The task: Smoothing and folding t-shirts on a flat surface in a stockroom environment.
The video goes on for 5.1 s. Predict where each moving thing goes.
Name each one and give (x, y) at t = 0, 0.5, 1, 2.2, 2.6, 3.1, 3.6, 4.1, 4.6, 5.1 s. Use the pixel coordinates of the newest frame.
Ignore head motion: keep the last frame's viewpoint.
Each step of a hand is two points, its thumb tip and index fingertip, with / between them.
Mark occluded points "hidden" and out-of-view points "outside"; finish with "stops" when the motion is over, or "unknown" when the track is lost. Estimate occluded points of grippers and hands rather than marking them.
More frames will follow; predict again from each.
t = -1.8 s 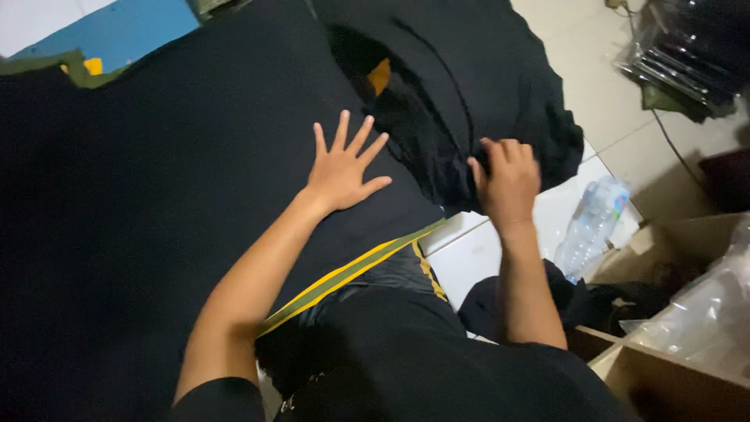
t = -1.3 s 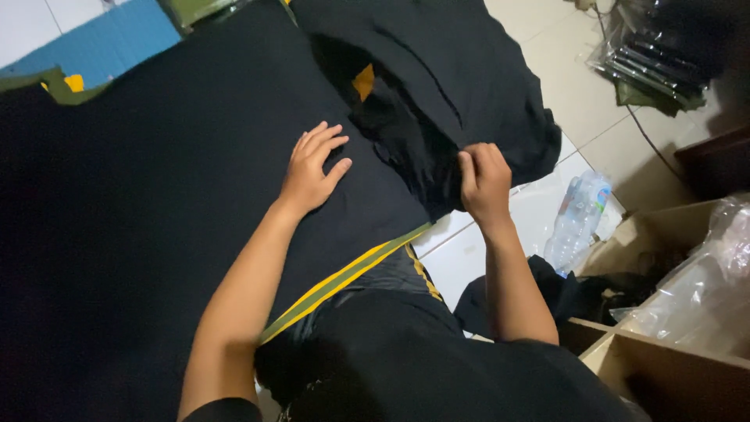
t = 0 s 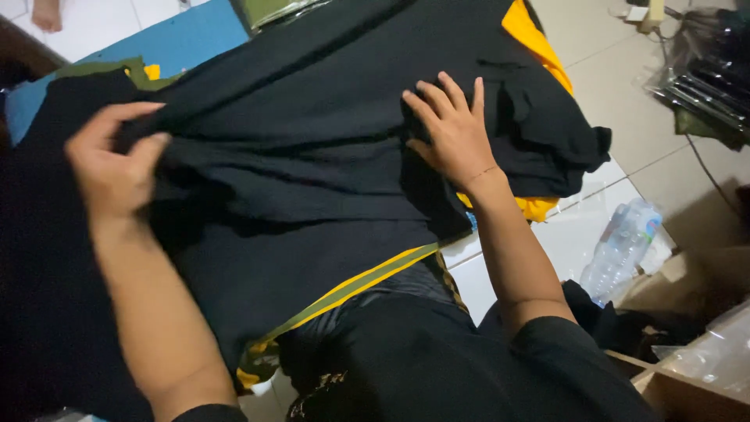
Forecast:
black t-shirt: (357, 123) (286, 157) (226, 176) (217, 200) (217, 203) (205, 205) (202, 190) (218, 189) (211, 194) (205, 193)
left hand: (159, 134)/(158, 107) (271, 240)/(250, 208) (107, 276)/(101, 251) (149, 298)/(123, 308) (123, 304)/(98, 308) (55, 335)/(61, 338) (56, 331)/(56, 340) outside outside outside
right hand: (410, 146)/(404, 97) (371, 109)/(341, 83) (366, 111)/(352, 98) (84, 198)/(58, 199) (125, 173)/(92, 169) (35, 178)/(10, 159) (18, 199)/(24, 173) (23, 200)/(35, 181) (66, 117)/(82, 82) (79, 89)/(99, 77)

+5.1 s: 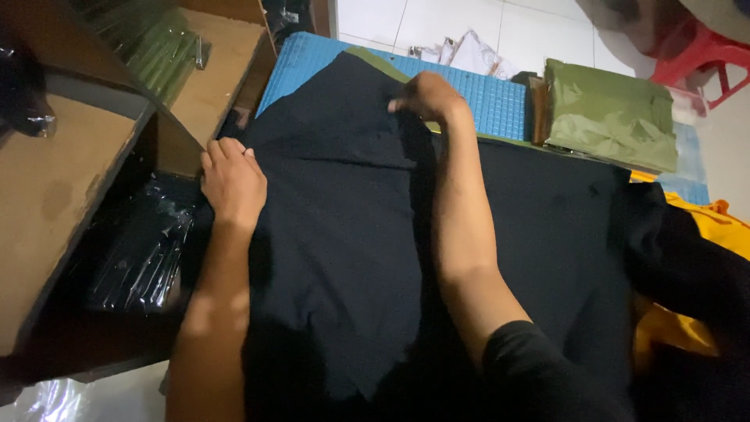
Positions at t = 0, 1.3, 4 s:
left hand: (248, 151)/(240, 154) (245, 147)/(236, 148) (242, 172)/(240, 164)

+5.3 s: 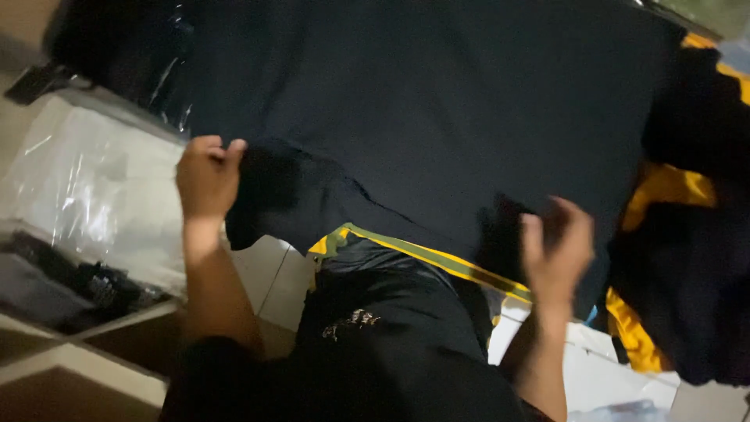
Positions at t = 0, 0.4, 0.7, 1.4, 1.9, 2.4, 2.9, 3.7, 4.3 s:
black t-shirt: (422, 105) (426, 110) (424, 104) (434, 98) (440, 100) (438, 105) (437, 92) (429, 83) (420, 93)
left hand: (241, 144)/(223, 147) (228, 138)/(220, 137) (226, 119)/(219, 127) (210, 101)/(200, 104) (233, 86)/(200, 84) (241, 64)/(216, 67) (215, 42)/(203, 54) (381, 49)/outside outside
right hand: (529, 214)/(557, 203) (307, 198)/(302, 173) (276, 192)/(271, 184) (295, 222)/(300, 218) (301, 234)/(284, 223) (270, 218)/(262, 207) (298, 256)/(276, 236) (597, 94)/(649, 78) (628, 39)/(668, 26)

